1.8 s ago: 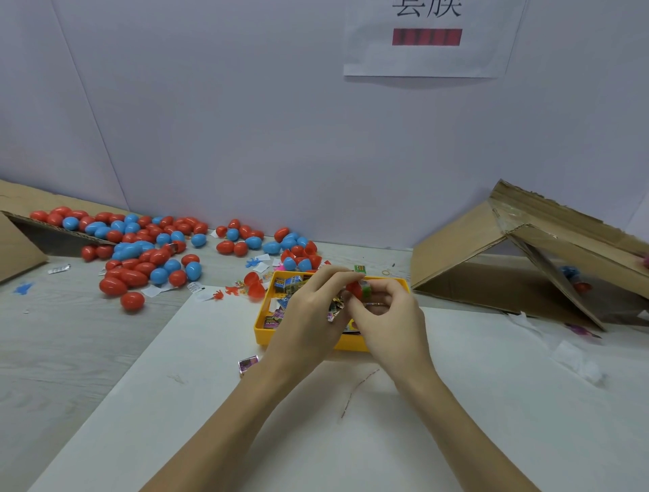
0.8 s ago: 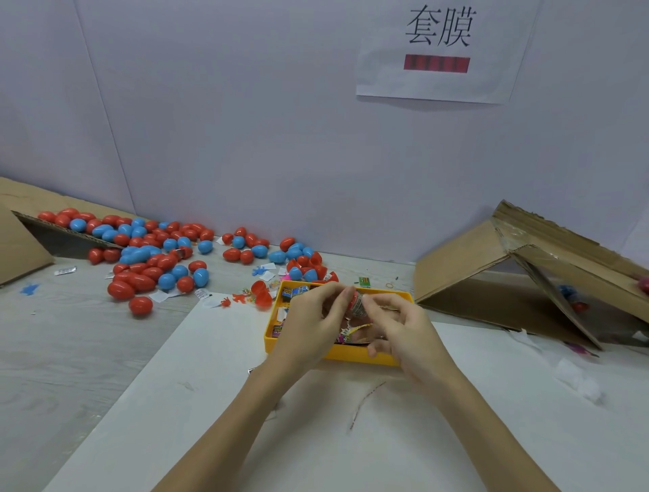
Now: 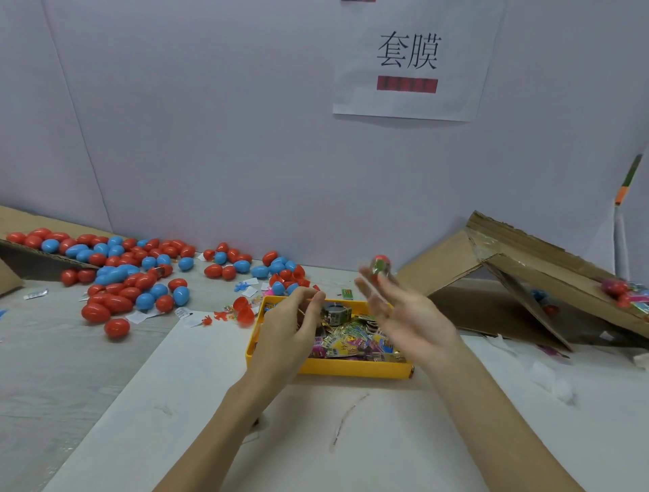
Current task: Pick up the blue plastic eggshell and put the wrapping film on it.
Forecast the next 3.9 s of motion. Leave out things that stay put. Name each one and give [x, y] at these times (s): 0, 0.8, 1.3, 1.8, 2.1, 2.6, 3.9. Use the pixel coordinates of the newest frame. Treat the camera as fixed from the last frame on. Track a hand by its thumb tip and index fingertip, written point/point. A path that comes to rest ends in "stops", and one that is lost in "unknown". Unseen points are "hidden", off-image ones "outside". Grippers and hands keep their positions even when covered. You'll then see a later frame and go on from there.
red plastic egg with green film: [380, 267] [364, 291] [361, 273] [357, 255] [474, 214] hidden hidden
left hand: [320, 294]/[325, 296] [321, 303]/[327, 314] [316, 311]/[314, 309] [313, 314]/[312, 312] [316, 317]/[316, 315] [317, 317]/[317, 317] [261, 285]/[283, 284]
right hand: [377, 277]/[367, 267] [398, 279]/[386, 271] [319, 278]/[312, 275] [360, 243]/[359, 242] [475, 235]/[481, 221] [359, 307]/[350, 304] [361, 309]/[351, 307]

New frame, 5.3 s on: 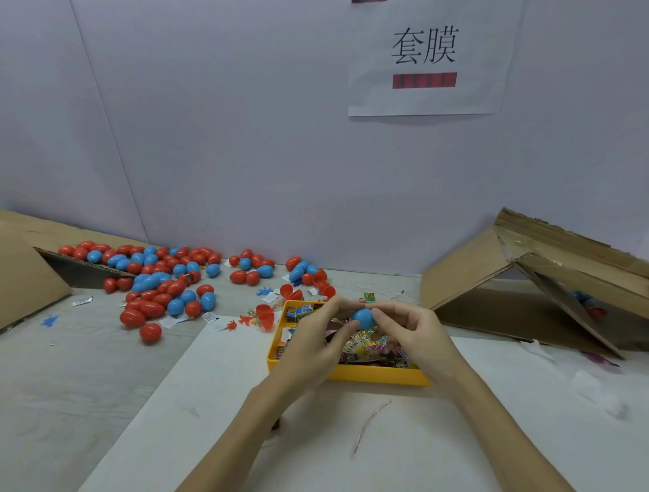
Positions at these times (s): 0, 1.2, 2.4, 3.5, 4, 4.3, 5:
blue plastic egg: [363, 319] [357, 326] [336, 312] [331, 319] [336, 318] [332, 313] [351, 315]
yellow-green wrapping film: hidden hidden [363, 325] [361, 316] [362, 309] [365, 316] [369, 321]
left hand: [357, 322]/[364, 305] [356, 319]/[357, 312] [338, 309]/[334, 298] [352, 314]/[353, 317] [355, 310]/[355, 311] [342, 307]/[353, 302] [354, 320]/[350, 300]
right hand: [374, 312]/[365, 303] [365, 315]/[356, 316] [371, 324]/[359, 321] [366, 317]/[365, 309] [367, 306]/[364, 301] [371, 313]/[363, 313] [375, 313]/[366, 320]

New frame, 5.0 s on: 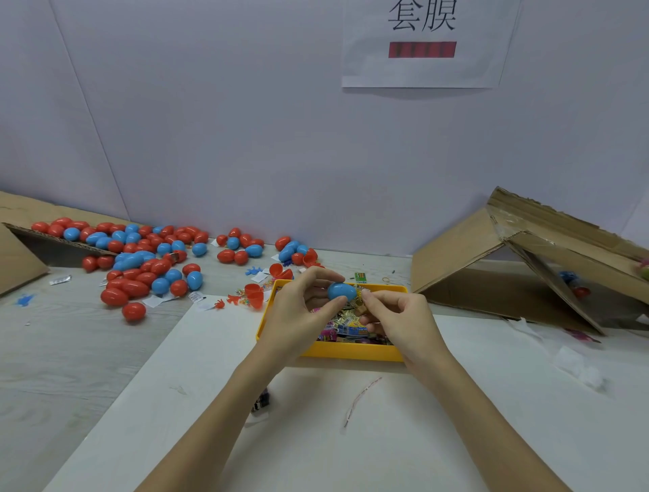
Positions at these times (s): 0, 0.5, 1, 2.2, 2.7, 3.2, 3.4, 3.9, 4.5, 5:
blue plastic egg: [342, 293] [339, 295] [339, 293] [347, 275] [345, 282] [349, 286] [348, 286] [351, 292] [340, 291] [344, 290]
left hand: [345, 298]/[342, 278] [344, 300]/[342, 279] [344, 297]/[341, 273] [350, 287]/[348, 257] [342, 279]/[347, 262] [341, 280]/[349, 274] [338, 277]/[346, 274] [344, 281]/[352, 274] [347, 298]/[344, 272] [347, 297]/[341, 279]
right hand: [366, 291]/[357, 298] [363, 292]/[350, 309] [352, 295]/[355, 283] [357, 275]/[339, 276] [350, 279]/[329, 288] [348, 280]/[326, 292] [348, 280]/[326, 291] [353, 276]/[326, 289] [346, 283]/[348, 279] [343, 286]/[353, 279]

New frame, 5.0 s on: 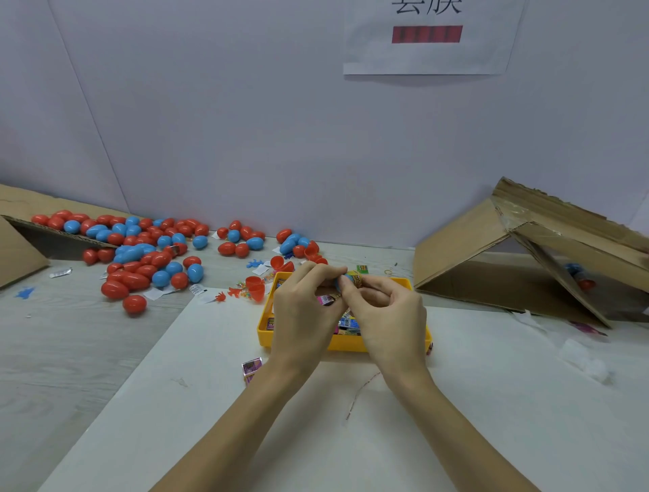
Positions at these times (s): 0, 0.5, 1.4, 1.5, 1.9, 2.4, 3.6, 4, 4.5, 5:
blue plastic egg: [346, 282] [347, 284] [350, 280] [343, 279] [407, 231] outside hidden hidden hidden hidden
yellow-green wrapping film: [356, 280] [356, 282] [348, 280] [343, 279] [406, 232] outside hidden hidden hidden hidden
blue plastic egg: [287, 246] [287, 246] [287, 246] [287, 246] [287, 246] [287, 246] hidden [321, 274] [344, 289] [346, 283]
left hand: [349, 289]/[343, 270] [344, 294]/[342, 274] [335, 271]/[341, 262] [331, 272]/[337, 263] [327, 273]/[336, 278] [329, 285]/[332, 286] [295, 232]/[294, 238] [338, 282]/[321, 275] [343, 304]/[351, 271] [339, 279]/[344, 260]
right hand: [345, 277]/[355, 271] [340, 285]/[356, 276] [366, 275]/[351, 275] [354, 281]/[349, 274] [410, 238]/[390, 233] [386, 272]/[369, 273] [378, 283]/[364, 290] [378, 280]/[363, 288] [339, 292]/[342, 275] [353, 282]/[350, 266]

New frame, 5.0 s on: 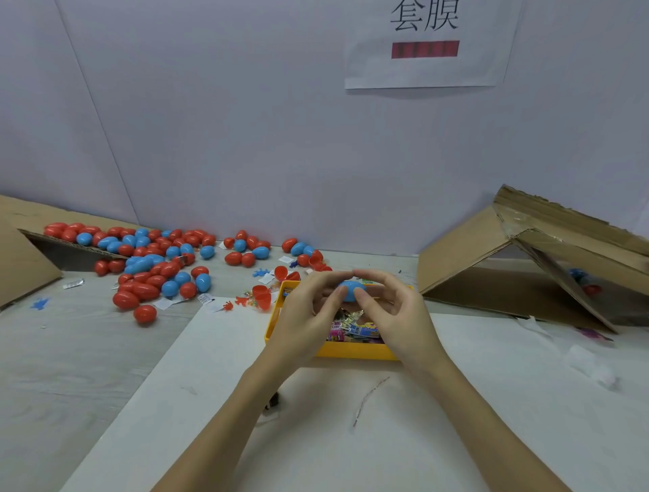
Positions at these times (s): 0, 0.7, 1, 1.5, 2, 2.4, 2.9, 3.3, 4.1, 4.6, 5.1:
blue plastic egg: [351, 291] [347, 298] [325, 282] [318, 283] [315, 284] [312, 298] [319, 281] [329, 284] [329, 288] [338, 286] [347, 298]
purple wrapping film: hidden hidden hidden [333, 328] [342, 316] [342, 299] [334, 302] [345, 301] [354, 299] [358, 298] [365, 300]
left hand: [344, 287]/[349, 268] [340, 297]/[354, 276] [323, 279]/[328, 268] [317, 278]/[318, 268] [315, 278]/[322, 258] [333, 279]/[342, 300] [331, 277]/[339, 283] [343, 283]/[346, 287] [346, 292]/[348, 291] [342, 288]/[338, 268] [351, 300]/[353, 280]
right hand: [358, 290]/[355, 275] [360, 291]/[355, 293] [357, 306]/[346, 300] [323, 323]/[341, 317] [348, 307]/[348, 310] [354, 293]/[351, 292] [351, 293]/[351, 286] [349, 301]/[344, 301] [350, 301]/[345, 297] [364, 292]/[358, 293] [364, 297]/[358, 299]

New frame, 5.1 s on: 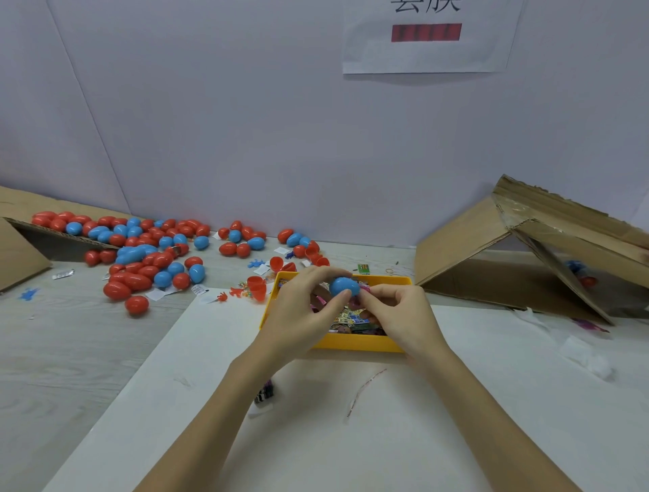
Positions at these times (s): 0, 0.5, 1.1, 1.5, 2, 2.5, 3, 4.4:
blue plastic egg: [344, 288] [336, 288] [334, 285] [337, 285] [336, 282] [336, 281] [339, 283] [347, 273]
purple wrapping film: [362, 291] [353, 290] [350, 288] [354, 282] [354, 278] [352, 276] [356, 278] [354, 284]
left hand: [348, 290]/[349, 270] [339, 289]/[341, 265] [336, 285]/[335, 261] [341, 290]/[335, 274] [343, 289]/[338, 270] [343, 284]/[338, 267] [345, 289]/[343, 268] [345, 275]/[350, 262]
right hand: [361, 288]/[354, 290] [357, 287]/[346, 292] [358, 285]/[343, 286] [351, 289]/[352, 277] [351, 288]/[351, 275] [353, 285]/[354, 272] [353, 284]/[354, 274] [353, 268]/[335, 273]

